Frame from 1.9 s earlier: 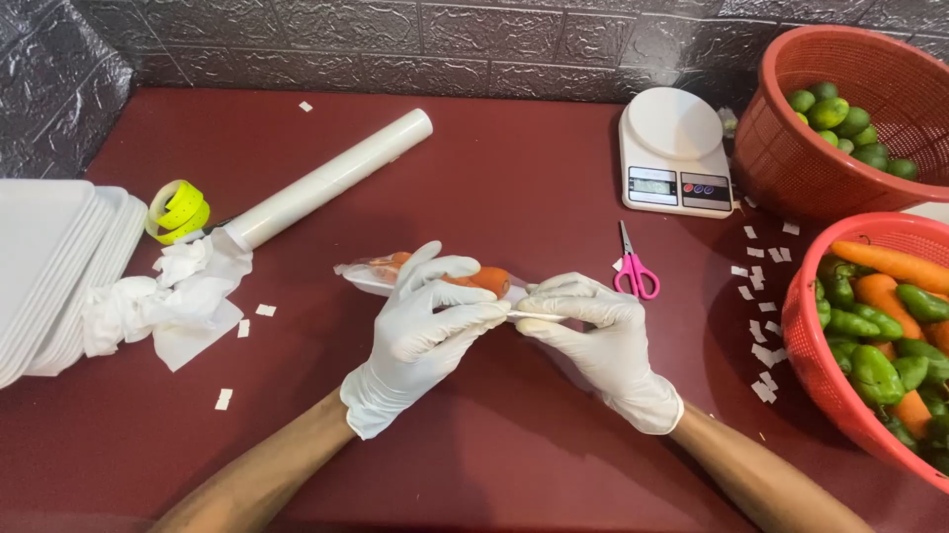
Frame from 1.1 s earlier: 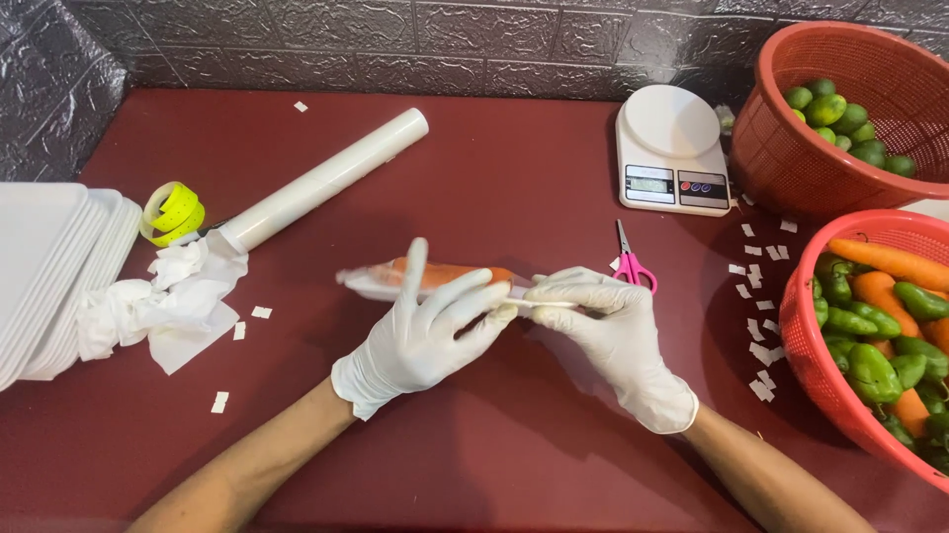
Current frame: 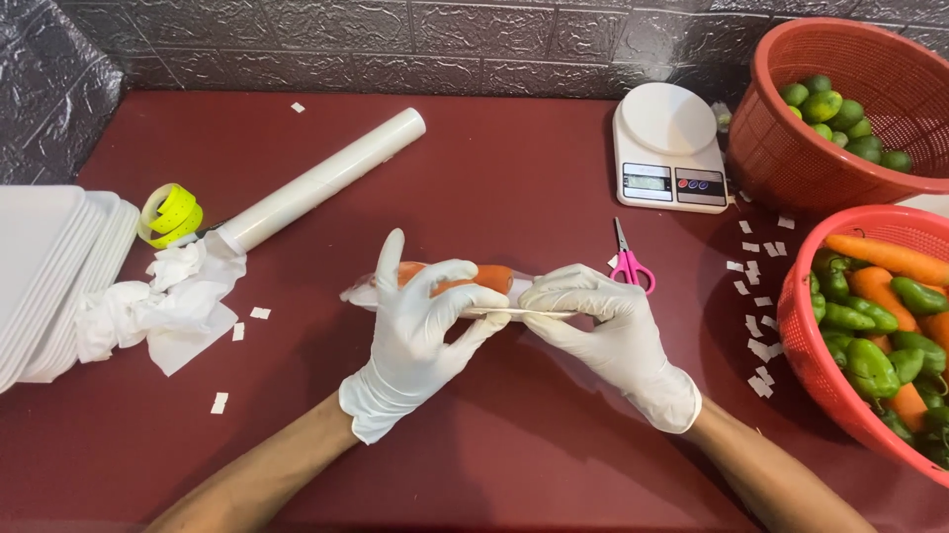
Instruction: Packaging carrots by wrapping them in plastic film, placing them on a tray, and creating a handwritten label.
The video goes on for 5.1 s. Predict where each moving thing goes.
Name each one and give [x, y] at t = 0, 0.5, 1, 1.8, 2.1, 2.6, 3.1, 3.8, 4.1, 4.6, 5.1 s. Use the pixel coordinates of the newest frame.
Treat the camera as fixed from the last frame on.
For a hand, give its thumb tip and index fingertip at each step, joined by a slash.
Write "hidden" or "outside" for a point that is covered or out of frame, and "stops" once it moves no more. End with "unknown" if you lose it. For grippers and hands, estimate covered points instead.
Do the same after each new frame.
plastic-wrapped white tray of carrots: [474, 296] [486, 292] [483, 290] [489, 291] [488, 292] [489, 290] [487, 287] [484, 282] [486, 279] stops
left hand: [508, 303]/[505, 297] [495, 326]/[486, 270] [478, 297]/[478, 293] [485, 299]/[482, 291] [483, 304]/[482, 292] [499, 308]/[493, 287] [493, 330]/[505, 324] [480, 318]/[494, 304] [485, 313]/[499, 297] [485, 318]/[522, 291] [481, 318]/[516, 288]
right hand: [527, 320]/[529, 305] [536, 312]/[538, 304] [537, 314]/[540, 303] [522, 316]/[516, 301] [516, 316]/[511, 302] [510, 317]/[510, 295] [515, 313]/[514, 293] [523, 303]/[516, 292] [530, 290]/[522, 283] [531, 291]/[520, 275] [526, 296]/[518, 276]

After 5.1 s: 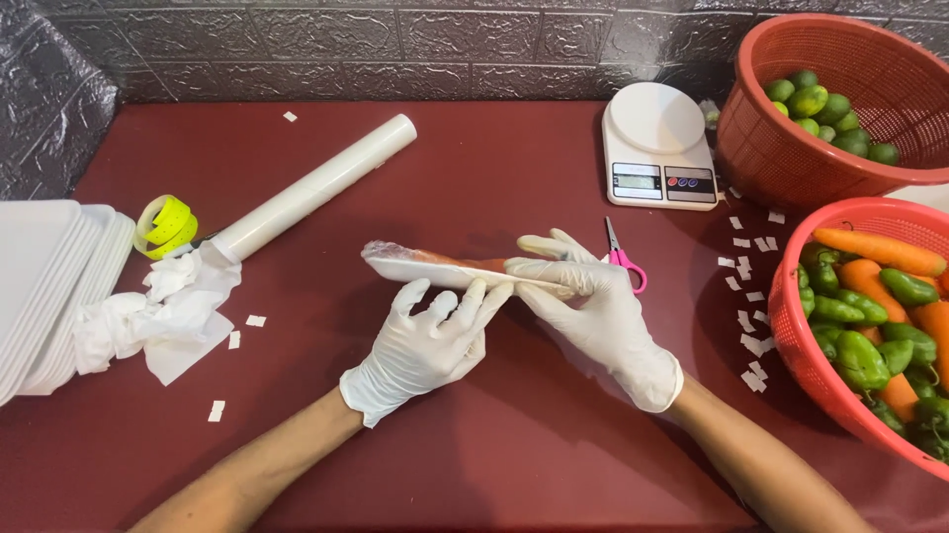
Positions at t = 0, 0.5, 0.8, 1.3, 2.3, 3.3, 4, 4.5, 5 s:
plastic-wrapped white tray of carrots: [477, 274] [474, 279] [473, 285] [482, 283] [447, 278] [447, 285] [453, 278] [456, 273] [459, 268]
left hand: [473, 319]/[506, 289] [481, 311]/[484, 282] [491, 286]/[496, 281] [491, 283]/[489, 280] [419, 287]/[419, 263] [421, 282]/[426, 283] [447, 281]/[444, 272] [411, 294]/[439, 294] [430, 295]/[437, 272]
right hand: [517, 297]/[508, 276] [501, 296]/[497, 276] [503, 302]/[497, 279] [518, 300]/[513, 277] [484, 280]/[470, 274] [475, 291]/[472, 286] [480, 282]/[476, 277] [486, 270]/[480, 266] [489, 260]/[487, 256]

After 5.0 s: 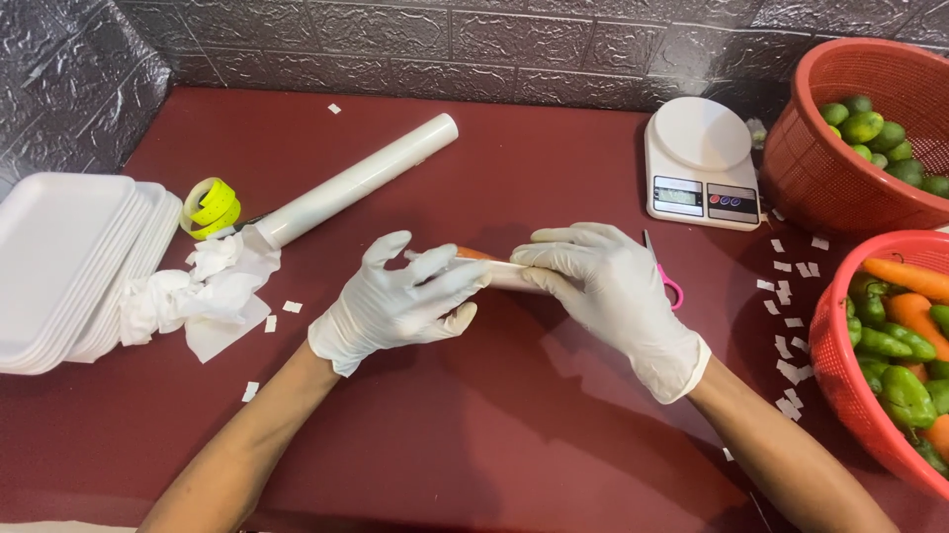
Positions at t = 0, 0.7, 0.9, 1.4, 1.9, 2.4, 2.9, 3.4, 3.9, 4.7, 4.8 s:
plastic-wrapped white tray of carrots: [500, 272] [492, 276] [494, 274] [498, 277] [517, 275] [524, 273] [523, 270] [526, 271] stops
left hand: [468, 296]/[478, 274] [466, 313]/[481, 294] [491, 285]/[491, 248] [495, 281]/[495, 274] [473, 304]/[460, 237] [473, 285]/[466, 248] [455, 262]/[462, 263] [457, 274]/[452, 280] [460, 297]/[449, 282] [474, 275]/[455, 254] [478, 307]/[447, 239]
right hand: [530, 266]/[528, 263] [505, 275]/[509, 264] [506, 278]/[506, 265] [514, 287]/[514, 273] [526, 278]/[520, 261] [502, 271]/[494, 253] [492, 261]/[484, 241] [484, 258]/[478, 256] [479, 273]/[477, 255] [481, 280]/[477, 264] [486, 272]/[482, 259]

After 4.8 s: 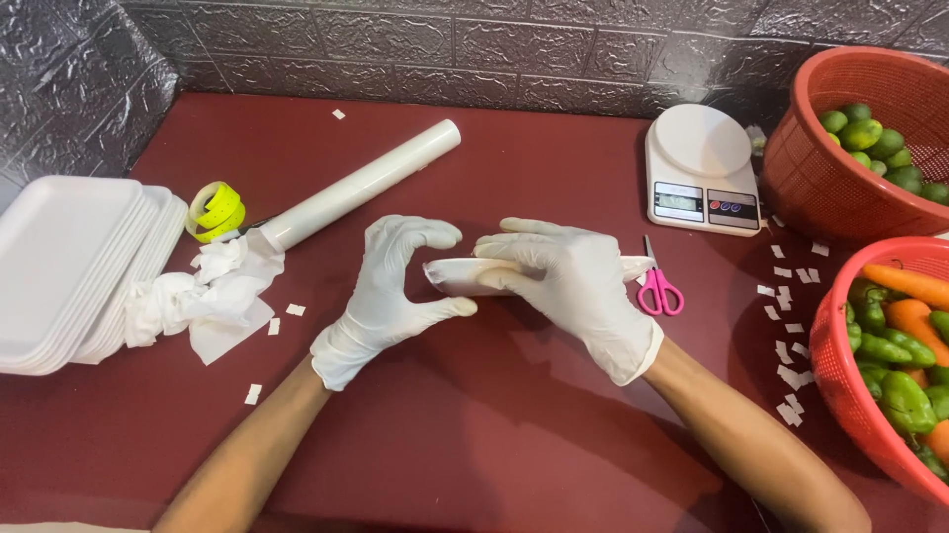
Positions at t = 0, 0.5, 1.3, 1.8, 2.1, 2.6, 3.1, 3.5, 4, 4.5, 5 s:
plastic-wrapped white tray of carrots: [534, 274] [546, 266] [541, 235] [540, 238] [542, 238] [555, 237] [562, 234] [569, 234] [557, 224] [565, 235] [579, 235]
left hand: [481, 309]/[451, 242] [493, 284]/[484, 243] [498, 249]/[504, 202] [567, 220]/[571, 191] [569, 211]/[568, 206] [574, 202]/[565, 204] [544, 226]/[556, 220] [530, 210]/[567, 211] [532, 202]/[542, 136] [551, 212]/[557, 197] [563, 198]/[570, 190]
right hand: [489, 275]/[485, 262] [533, 267]/[534, 248] [554, 218]/[558, 196] [556, 219]/[564, 195] [554, 217]/[562, 196] [559, 199]/[562, 186] [572, 194]/[574, 178] [584, 198]/[584, 183] [581, 207]/[591, 177] [584, 199]/[585, 186] [592, 182]/[588, 180]

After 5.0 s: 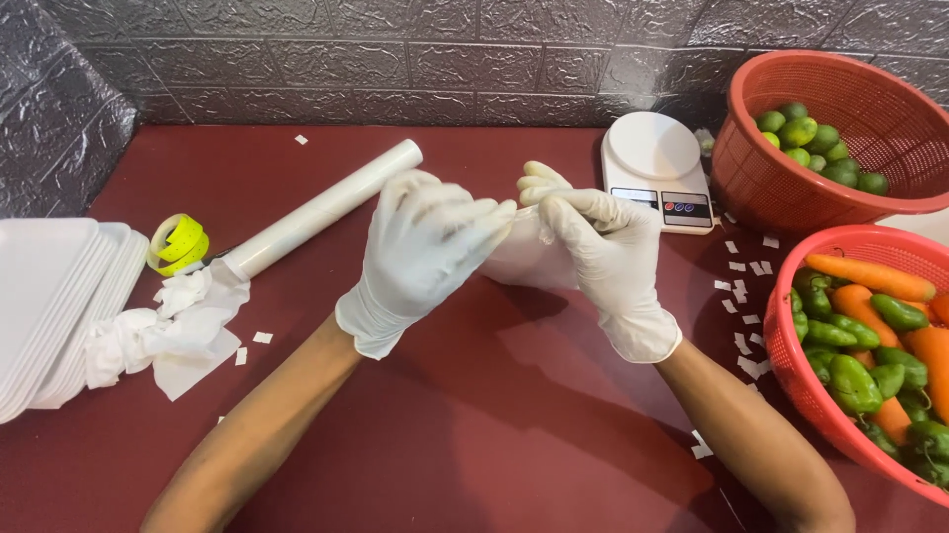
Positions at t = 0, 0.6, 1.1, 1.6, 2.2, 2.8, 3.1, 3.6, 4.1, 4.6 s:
left hand: [500, 215]/[506, 207] [516, 233]/[513, 218] [484, 229]/[541, 213] [476, 230]/[537, 216] [518, 227]/[505, 211] [522, 222]/[495, 209] [528, 260]/[505, 193] [493, 230]/[482, 217] [512, 221]/[515, 195] [495, 202]/[502, 227]
right hand: [533, 197]/[530, 195] [537, 192]/[535, 186] [537, 208]/[538, 189] [542, 210]/[531, 189] [529, 232]/[511, 201] [513, 249]/[509, 199] [553, 215]/[535, 196] [562, 213]/[548, 211] [547, 224]/[522, 213] [526, 213]/[519, 208]

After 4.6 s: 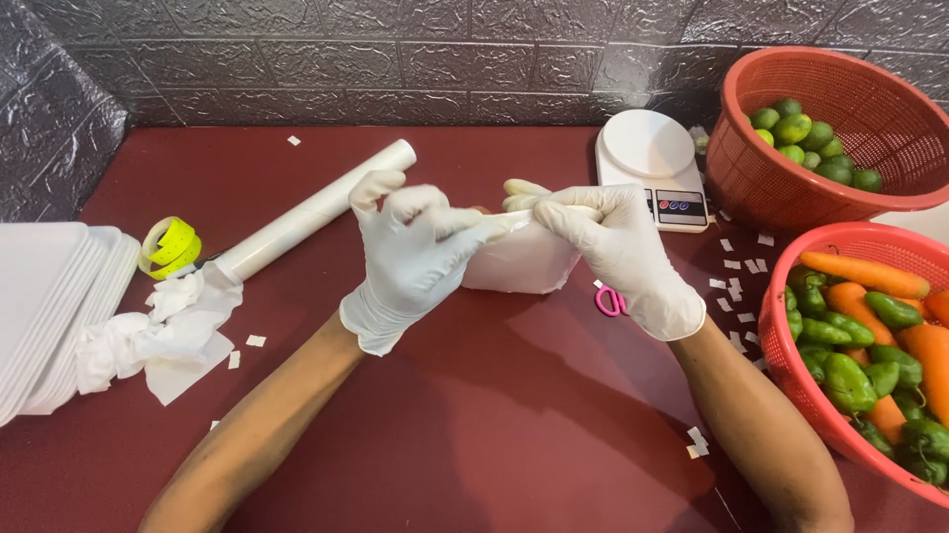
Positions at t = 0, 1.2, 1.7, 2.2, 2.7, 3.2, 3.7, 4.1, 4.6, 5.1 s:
left hand: [488, 202]/[495, 227] [482, 239]/[493, 233] [462, 274]/[510, 251] [473, 230]/[451, 147] [482, 231]/[479, 224] [476, 217]/[473, 220] [438, 242]/[461, 227] [450, 250]/[470, 241] [464, 265]/[476, 245] [478, 232]/[430, 239]
right hand: [518, 213]/[512, 208] [516, 227]/[520, 213] [507, 234]/[517, 219] [509, 236]/[520, 214] [518, 235]/[515, 216] [519, 229]/[516, 212] [514, 232]/[514, 215] [513, 238]/[513, 217] [504, 239]/[518, 227] [499, 246]/[514, 238]

